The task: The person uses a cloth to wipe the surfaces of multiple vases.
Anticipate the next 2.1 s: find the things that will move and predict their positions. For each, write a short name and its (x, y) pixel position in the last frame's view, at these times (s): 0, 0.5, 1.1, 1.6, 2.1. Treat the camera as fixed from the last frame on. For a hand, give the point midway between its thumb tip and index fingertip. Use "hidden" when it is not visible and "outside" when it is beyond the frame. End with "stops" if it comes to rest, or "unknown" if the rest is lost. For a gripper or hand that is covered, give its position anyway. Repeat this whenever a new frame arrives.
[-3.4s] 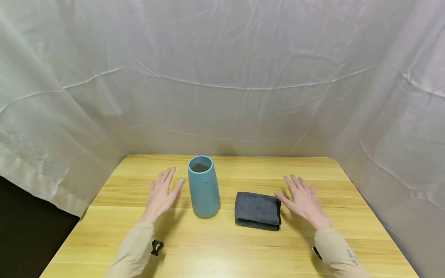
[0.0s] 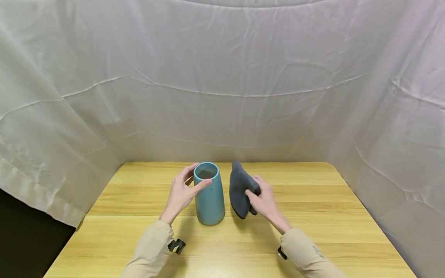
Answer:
dark gray cloth: (242, 190) (232, 190) (230, 189) (227, 189) (226, 189)
right hand: (246, 185) (232, 183) (235, 181) (227, 178) (222, 178)

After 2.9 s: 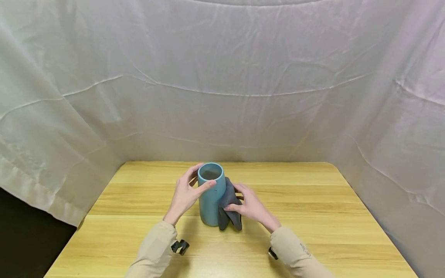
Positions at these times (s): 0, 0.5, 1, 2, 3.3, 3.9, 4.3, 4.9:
dark gray cloth: (230, 203) (230, 203) (229, 196) (227, 190) (229, 203) (226, 190) (226, 190) (228, 205)
right hand: (226, 195) (226, 194) (225, 186) (225, 180) (226, 193) (225, 179) (225, 180) (226, 197)

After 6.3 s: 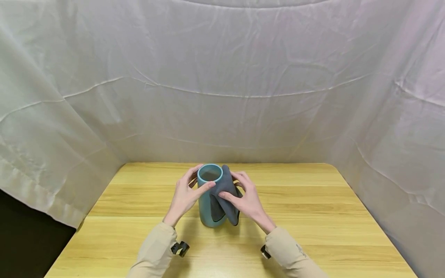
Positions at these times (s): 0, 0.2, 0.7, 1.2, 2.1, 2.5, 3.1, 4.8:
dark gray cloth: (225, 194) (225, 193) (225, 197) (228, 209) (228, 206) (225, 195) (225, 194) (228, 202)
right hand: (224, 182) (224, 182) (225, 187) (227, 201) (226, 196) (225, 184) (224, 183) (227, 192)

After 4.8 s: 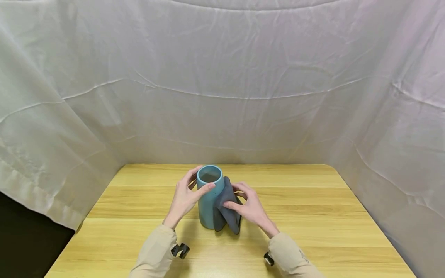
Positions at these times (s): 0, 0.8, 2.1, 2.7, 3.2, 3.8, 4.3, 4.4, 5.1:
dark gray cloth: (227, 204) (225, 194) (228, 210) (227, 206) (226, 194) (225, 195) (227, 205) (227, 208) (228, 209)
right hand: (226, 193) (225, 181) (227, 200) (227, 194) (226, 182) (226, 184) (226, 195) stops

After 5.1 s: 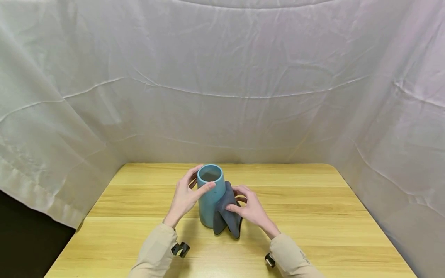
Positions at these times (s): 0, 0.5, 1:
dark gray cloth: (228, 208) (227, 198) hidden
right hand: (228, 197) (227, 185) unknown

